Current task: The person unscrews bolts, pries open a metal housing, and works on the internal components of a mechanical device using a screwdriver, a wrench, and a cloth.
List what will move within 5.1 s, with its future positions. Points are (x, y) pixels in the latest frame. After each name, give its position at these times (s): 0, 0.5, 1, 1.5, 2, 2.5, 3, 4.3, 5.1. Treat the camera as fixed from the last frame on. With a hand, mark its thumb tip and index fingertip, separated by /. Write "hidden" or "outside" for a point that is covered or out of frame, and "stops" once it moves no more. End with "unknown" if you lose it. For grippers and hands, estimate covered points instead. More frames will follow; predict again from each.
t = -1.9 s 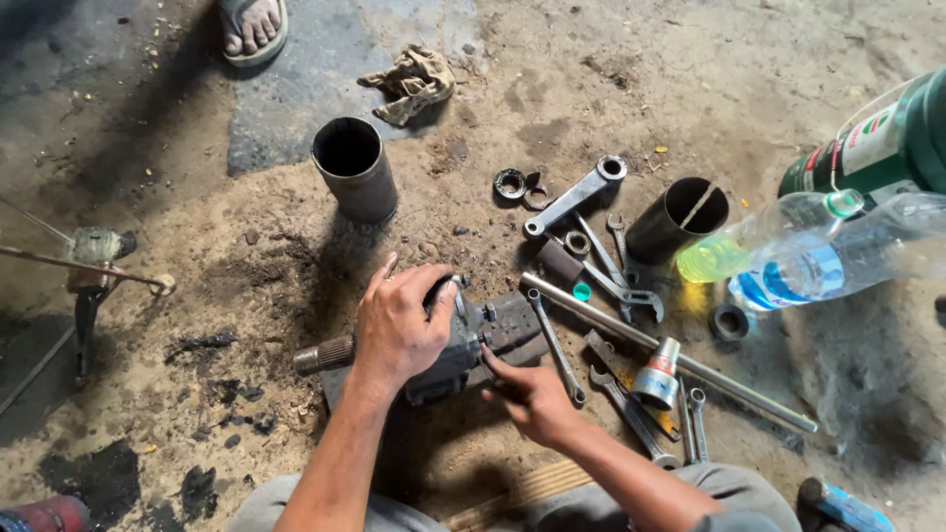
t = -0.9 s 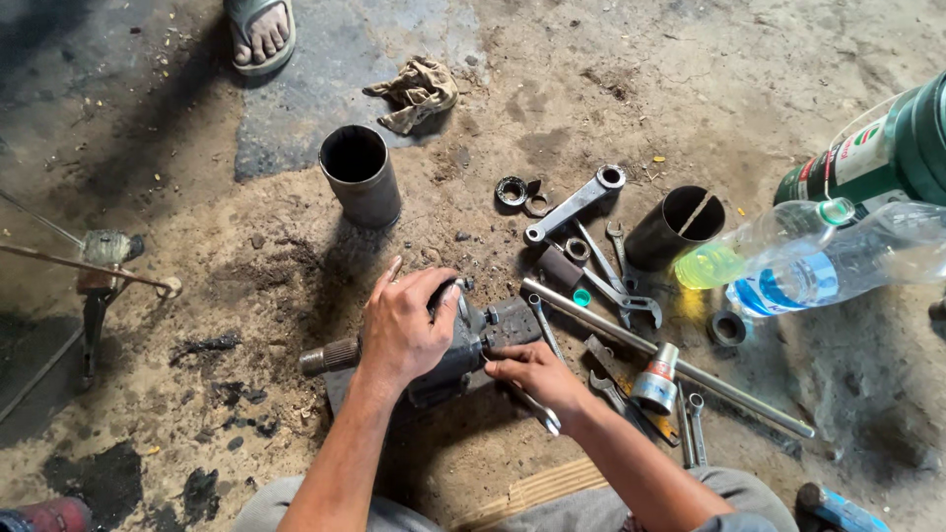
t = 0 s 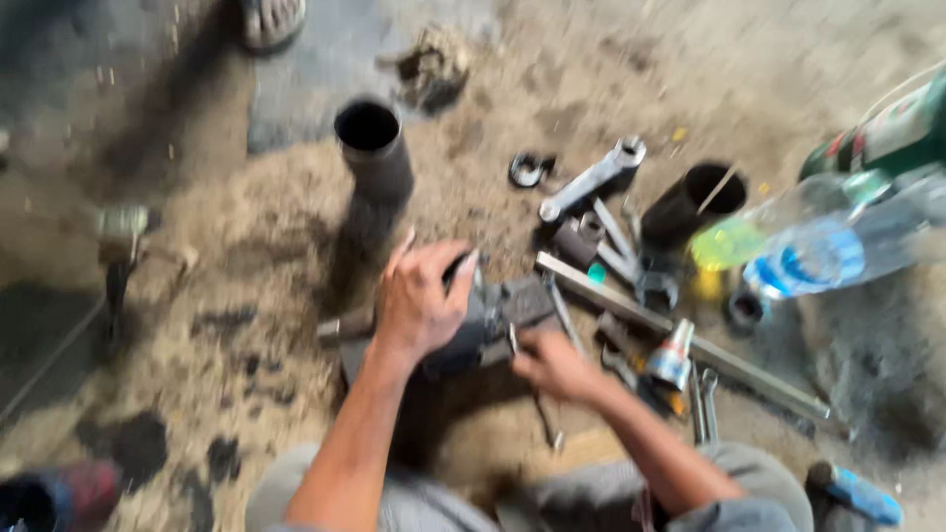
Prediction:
grey metal gearbox housing with splined shaft: (451, 325) (453, 325) (458, 321) (461, 315) (465, 313) (461, 320) (462, 324) (450, 320) (384, 334)
steel combination wrench: (538, 399) (552, 377) (509, 360) (537, 393) (536, 379) (528, 364) (513, 426) (526, 436) (518, 400)
left hand: (468, 262)/(466, 249) (467, 261)/(466, 247) (470, 261)/(470, 250) (472, 254)/(471, 241) (477, 252)/(474, 237) (477, 258)/(475, 245) (475, 258)/(476, 246) (452, 263)/(461, 252) (318, 301)/(330, 291)
right hand: (515, 362)/(514, 351) (504, 350)/(498, 337) (500, 359)/(510, 321) (503, 360)/(508, 323) (509, 351)/(504, 325) (514, 367)/(510, 318) (516, 386)/(525, 346) (504, 353)/(514, 351) (538, 415)/(547, 400)

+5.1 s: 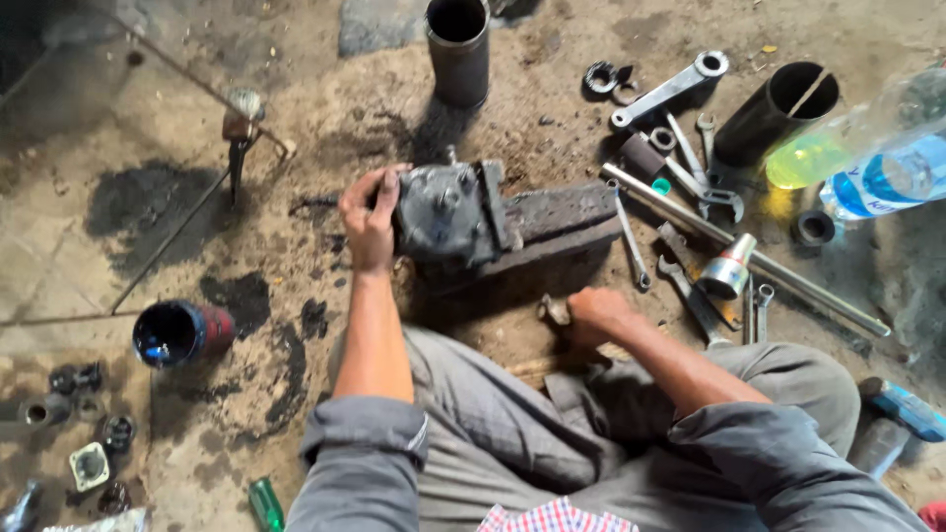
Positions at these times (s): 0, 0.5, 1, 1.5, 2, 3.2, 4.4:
grey metal gearbox housing with splined shaft: (446, 216) (452, 214) (452, 212) (449, 211) (451, 216) (452, 212) (463, 205)
steel combination wrench: (559, 313) (571, 276) (513, 233) (490, 208) (451, 134) (472, 312) (525, 210)
left hand: (393, 174)/(403, 170) (414, 175)/(411, 165) (420, 179)/(416, 168) (419, 175)/(418, 166) (416, 180)/(418, 175) (406, 170)/(417, 164) (412, 166)/(423, 161)
right hand: (576, 333)/(587, 322) (567, 271)/(564, 269) (523, 226)/(514, 202) (508, 217)/(495, 175) (442, 76)/(413, 88) (504, 316)/(500, 298) (538, 234)/(537, 206)

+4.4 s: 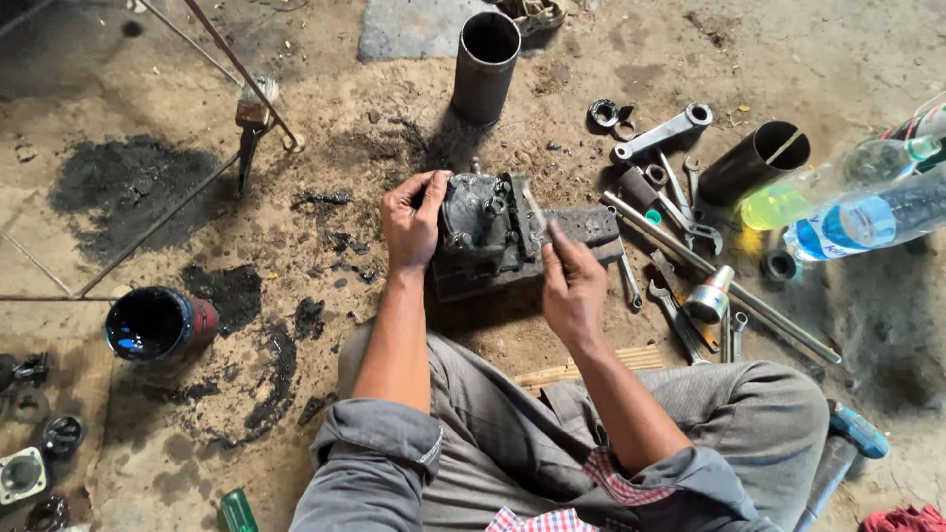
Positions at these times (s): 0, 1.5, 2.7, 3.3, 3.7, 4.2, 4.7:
grey metal gearbox housing with splined shaft: (480, 219) (468, 233) (485, 224) (491, 235) (490, 232) (478, 224) (481, 220)
steel combination wrench: (544, 229) hidden (512, 352) (482, 346) (514, 332) (523, 304) (557, 273)
left hand: (439, 176)/(448, 174) (445, 186)/(452, 184) (446, 177)/(451, 176) (457, 183)/(458, 180) (455, 179)/(457, 176) (444, 174)/(448, 175) (446, 174)/(456, 178)
right hand: (546, 254)/(547, 228) (493, 233)/(443, 199) (522, 323)/(519, 322) (501, 364)/(491, 350) (538, 346)/(533, 335) (527, 287)/(516, 292) (540, 277)/(545, 245)

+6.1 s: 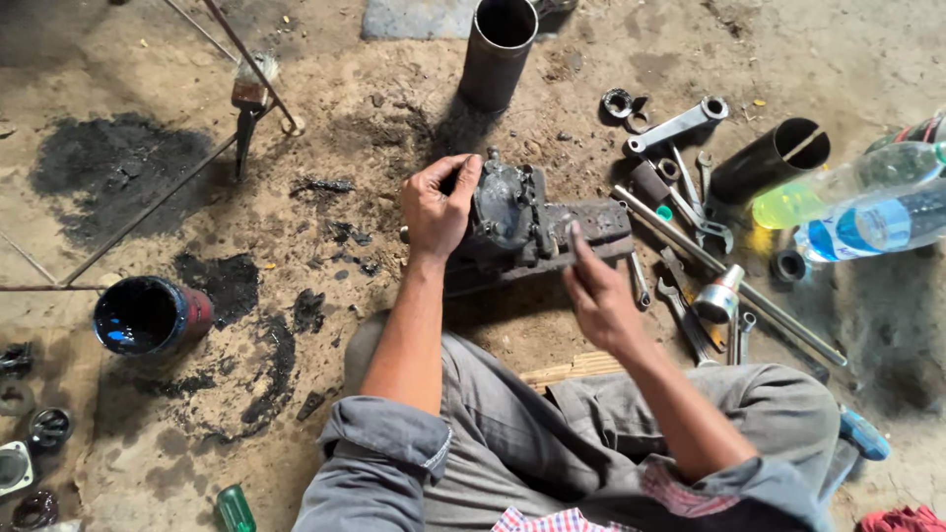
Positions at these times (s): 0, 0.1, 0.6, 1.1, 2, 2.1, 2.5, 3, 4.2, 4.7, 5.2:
grey metal gearbox housing with splined shaft: (500, 210) (503, 211) (503, 213) (517, 222) (502, 209) (501, 211) (505, 204) (506, 209) (508, 220) (510, 232) (508, 209)
steel combination wrench: (576, 248) (562, 259) (541, 292) (574, 185) (554, 281) (561, 254) (562, 191) (554, 284) (554, 255) (571, 306) (555, 220)
left hand: (474, 157)/(476, 155) (473, 159)/(478, 157) (475, 164)/(475, 164) (482, 162)/(482, 157) (481, 152)/(480, 149) (479, 151)/(474, 146) (481, 151)/(481, 149) (485, 150)/(484, 147) (485, 162)/(484, 162) (496, 167)/(492, 161) (494, 153)/(489, 150)
right hand: (571, 275)/(575, 234) (552, 275)/(557, 231) (525, 267)/(546, 225) (579, 188)/(554, 170) (539, 252)/(543, 227) (547, 255)/(544, 225) (571, 195)/(550, 169) (537, 248)/(551, 215) (551, 258)/(552, 221) (545, 257)/(548, 242) (559, 208)/(550, 192)

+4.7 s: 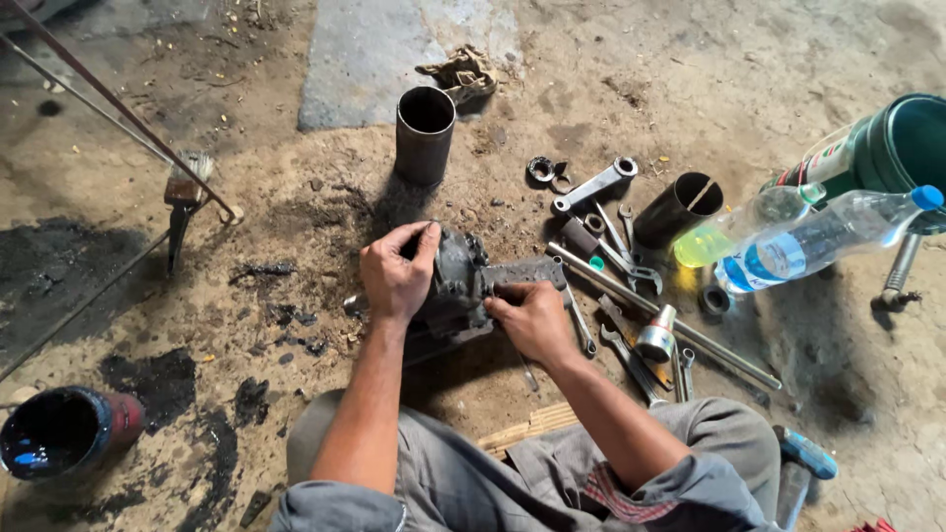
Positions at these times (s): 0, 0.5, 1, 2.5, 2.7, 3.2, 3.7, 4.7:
grey metal gearbox housing with splined shaft: (452, 281) (448, 259) (449, 260) (447, 256) (452, 262) (454, 263) (453, 263) (452, 245)
steel combination wrench: (516, 346) (492, 266) (572, 302) (572, 332) stops
left hand: (432, 222)/(428, 216) (429, 209)/(425, 206) (428, 207)/(426, 204) (428, 206)/(426, 203) (428, 209)/(426, 205) (431, 210)/(427, 206) (429, 211)/(427, 209) (428, 197)/(426, 194)
right hand: (489, 300)/(491, 285) (497, 252)/(487, 239) (579, 287)/(573, 287) (487, 269)/(485, 269) (489, 270)/(488, 268) (495, 282)/(487, 264) (489, 282)/(485, 269) (619, 212)/(624, 209)

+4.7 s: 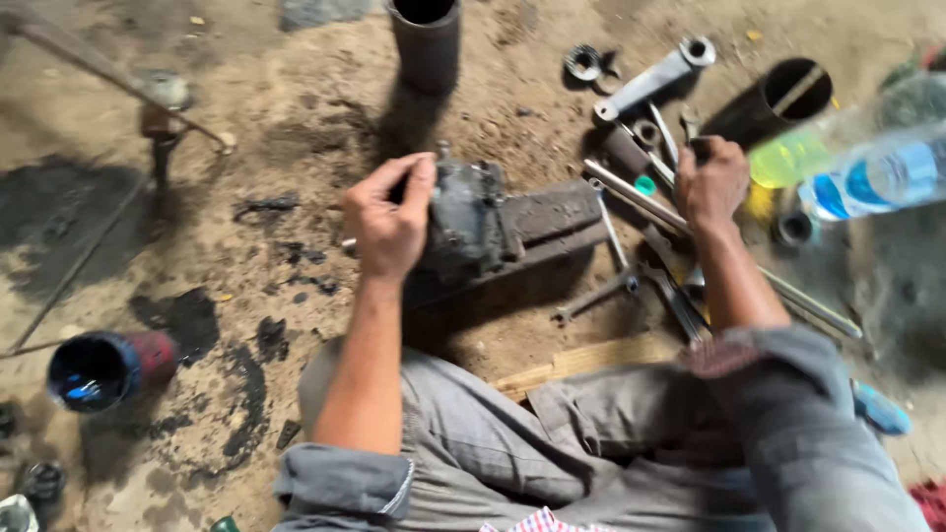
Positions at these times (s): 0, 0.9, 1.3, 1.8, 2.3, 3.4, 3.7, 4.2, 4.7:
grey metal gearbox housing with splined shaft: (458, 217) (465, 260) (482, 276) (483, 272) (464, 241) (463, 240) (467, 229) (469, 229) (474, 227)
steel combination wrench: (594, 297) (594, 297) (594, 297) (594, 297) (594, 297) (524, 123) (457, 93) (454, 122) (478, 111)
left hand: (425, 160)/(425, 153) (426, 172)/(433, 163) (440, 181)/(447, 174) (444, 186)/(446, 179) (455, 182)/(444, 161) (439, 178)/(441, 161) (439, 176)/(443, 159) (452, 178)/(454, 153) (458, 179)/(457, 151)
right hand: (684, 145)/(691, 140) (457, 196)/(455, 181) (470, 193)/(486, 191) (471, 209)/(479, 194) (769, 230)/(864, 203) (541, 65)/(524, 77) (502, 23)/(470, 52) (461, 54)/(464, 80) (485, 72)/(491, 82)

